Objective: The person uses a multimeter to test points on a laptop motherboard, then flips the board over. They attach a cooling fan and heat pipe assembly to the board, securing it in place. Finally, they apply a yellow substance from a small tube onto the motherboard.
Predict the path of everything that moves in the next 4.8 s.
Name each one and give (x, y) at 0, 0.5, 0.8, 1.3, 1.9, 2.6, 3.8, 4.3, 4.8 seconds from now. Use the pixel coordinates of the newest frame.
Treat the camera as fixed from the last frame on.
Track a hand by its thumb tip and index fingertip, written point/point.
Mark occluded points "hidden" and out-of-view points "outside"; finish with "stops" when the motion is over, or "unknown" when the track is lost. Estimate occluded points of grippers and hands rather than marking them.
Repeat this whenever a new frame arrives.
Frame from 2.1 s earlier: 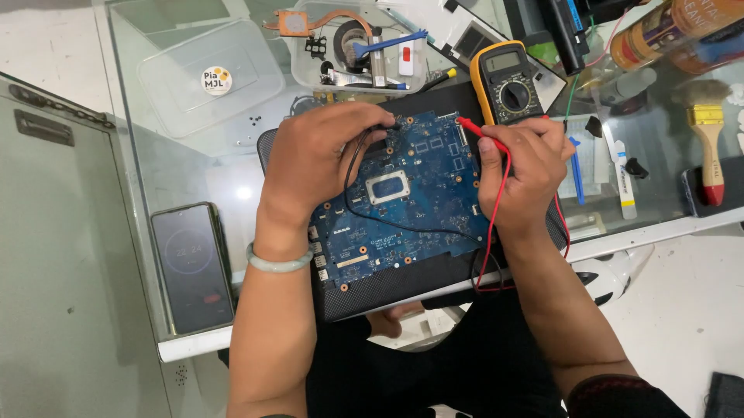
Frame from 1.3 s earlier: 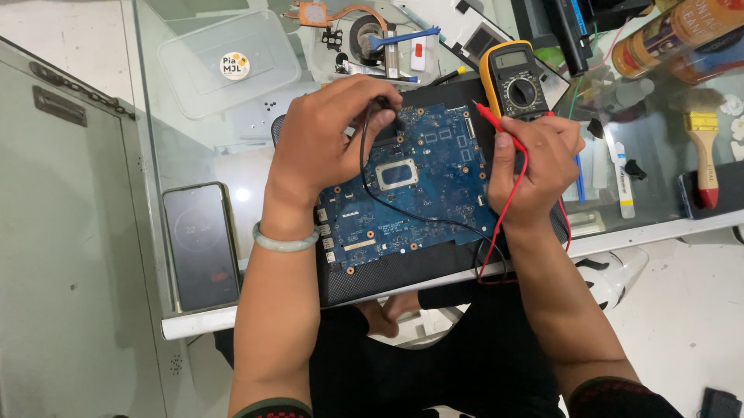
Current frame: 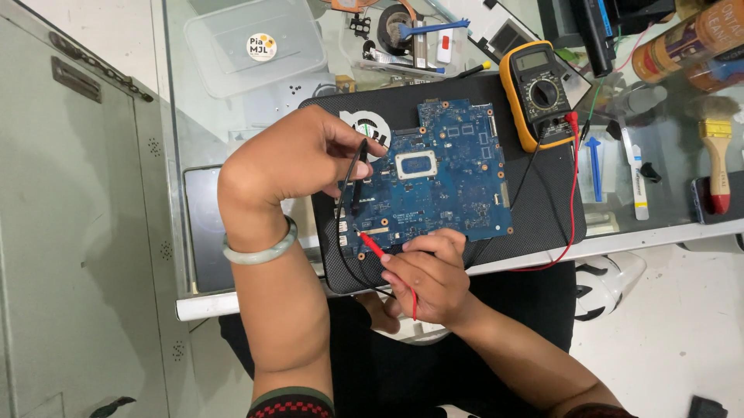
red multimeter probe: (377, 248) (376, 248) (408, 246) (460, 233) (464, 225) (463, 224) (456, 219) (456, 218) (455, 211)
black multimeter probe: (358, 183) (359, 184) (378, 177) (424, 183) (421, 183) (422, 182) (419, 174) stops
left hand: (370, 175)/(375, 159) (371, 171)/(376, 156) (379, 169)/(388, 154) (424, 180)/(435, 164) (423, 177)/(434, 165) (425, 176)/(435, 163) (423, 169)/(433, 156) (424, 171)/(436, 157) (426, 175)/(439, 161)
right hand: (386, 274)/(381, 259) (385, 275)/(380, 260) (428, 272)/(421, 258) (466, 257)/(467, 247) (471, 246)/(471, 232) (470, 244)/(470, 231) (465, 238)/(462, 226) (467, 239)/(463, 227) (474, 223)/(463, 211)

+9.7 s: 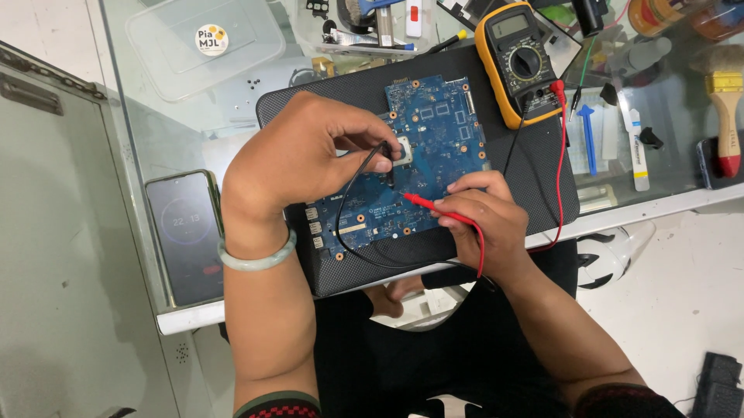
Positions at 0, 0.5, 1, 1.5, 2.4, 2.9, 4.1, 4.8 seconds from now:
yellow and black multimeter: (518, 64) (518, 64) (518, 64) (518, 64) (518, 64) (518, 64) (518, 64) (496, 42)
red multimeter probe: (428, 204) (428, 205) (427, 204) (427, 204) (483, 138) (403, 143) (433, 18) outside
black multimeter probe: (389, 168) (390, 169) (390, 167) (390, 165) (429, 108) (396, 107) (364, 40) (484, 18)
left hand: (385, 161)/(398, 154) (383, 160)/(398, 153) (385, 161)/(398, 153) (388, 157)/(397, 150) (409, 130)/(420, 125) (392, 94)/(402, 94) (345, 71)/(337, 38) (320, 40)/(320, 42)
right hand: (441, 216)/(435, 208) (442, 217)/(436, 209) (441, 217)/(435, 209) (440, 215)/(435, 211) (482, 200)/(479, 158) (371, 218)/(396, 132) (429, 57)/(428, 25) (537, 35)/outside

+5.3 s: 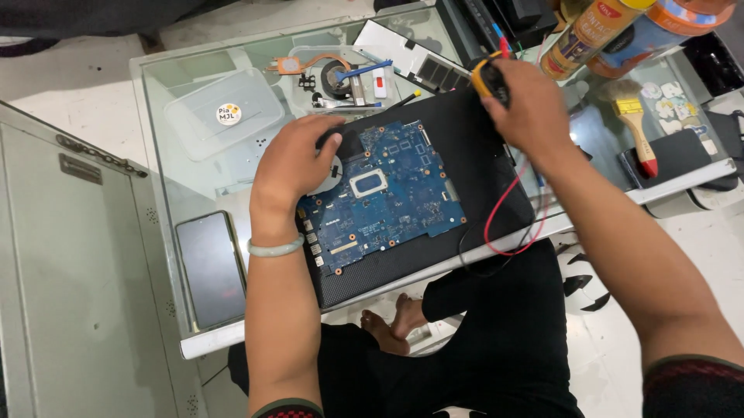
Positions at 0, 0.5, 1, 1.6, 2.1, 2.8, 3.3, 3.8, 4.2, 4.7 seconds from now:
blue laptop motherboard with fan: (380, 196) (380, 196) (381, 197) (411, 174) (396, 162) (404, 142) (416, 129) (420, 123) (430, 99) (445, 158)
yellow and black multimeter: (492, 81) (549, 113) (572, 108) stops
red multimeter probe: (505, 49) (551, 83) (557, 91) stops
black multimeter probe: (489, 64) (545, 103) stops
left hand: (335, 137)/(343, 121) (333, 136)/(346, 122) (320, 146)/(338, 135) (335, 130)/(331, 110) (307, 114)/(293, 97) (312, 105)/(312, 93) (343, 120)/(344, 115) (345, 121)/(345, 112) (328, 117)/(331, 105) (377, 142)/(383, 134)
right hand: (484, 101)/(496, 63) (544, 130)/(550, 95) (400, 166)/(406, 125) (427, 150)/(441, 103) (416, 107)/(426, 82) (452, 86)/(463, 61) (469, 68)/(479, 50) (478, 64)/(490, 47) (555, 68)/(532, 10) (439, 132)/(420, 117)

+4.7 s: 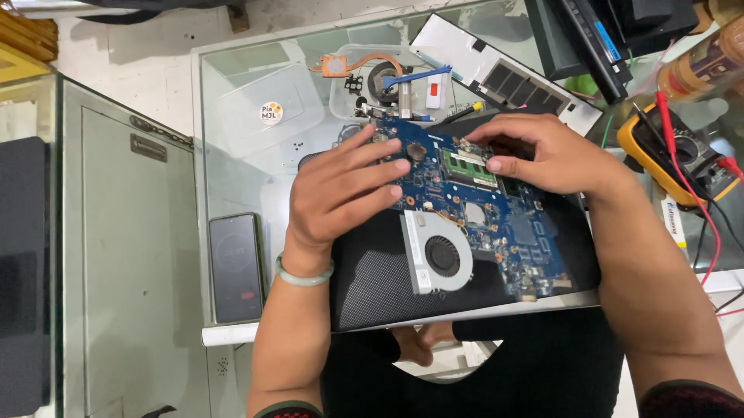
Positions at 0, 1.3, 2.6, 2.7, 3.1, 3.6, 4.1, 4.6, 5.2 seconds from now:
blue laptop motherboard with fan: (479, 209) (472, 118) (448, 159) (451, 159) (457, 166) (459, 172) (458, 169) (453, 178) (461, 232)
left hand: (391, 192)/(397, 186) (331, 157)/(343, 130) (341, 116)/(372, 107) (340, 119)/(371, 108) (339, 123)/(372, 112) (341, 123)/(375, 115) (340, 130)/(377, 114) (347, 121)/(372, 118) (376, 189)/(383, 200)
right hand: (488, 164)/(469, 140) (517, 161)/(568, 129) (500, 128)/(515, 134) (505, 127)/(518, 134) (514, 138)/(528, 147) (518, 146)/(531, 155) (515, 140)/(533, 152) (508, 155)/(520, 157) (466, 167)/(462, 173)

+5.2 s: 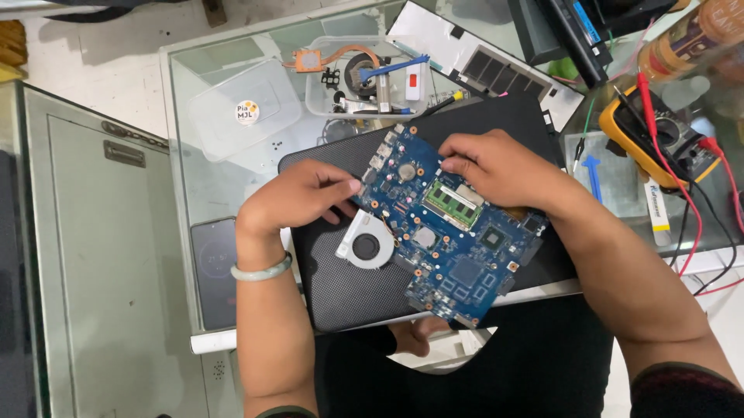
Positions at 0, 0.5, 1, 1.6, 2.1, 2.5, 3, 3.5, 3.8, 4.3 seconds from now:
blue laptop motherboard with fan: (445, 226) (433, 204) (422, 197) (413, 212) stops
left hand: (357, 187)/(365, 197) (353, 165)/(356, 155) (337, 145)/(353, 127) (326, 146)/(342, 134) (332, 164)/(350, 146) (349, 180)/(367, 159) (364, 191)/(380, 175) (363, 190)/(386, 180) (362, 191)/(385, 179) (313, 162)/(348, 156)
right hand: (447, 160)/(444, 166) (388, 171)/(393, 160) (530, 161)/(518, 149) (513, 210)/(508, 203) (507, 209)/(509, 201) (504, 206)/(503, 200) (433, 194)/(421, 171) (433, 192)/(417, 168) (433, 194)/(418, 170) (458, 98)/(446, 94)

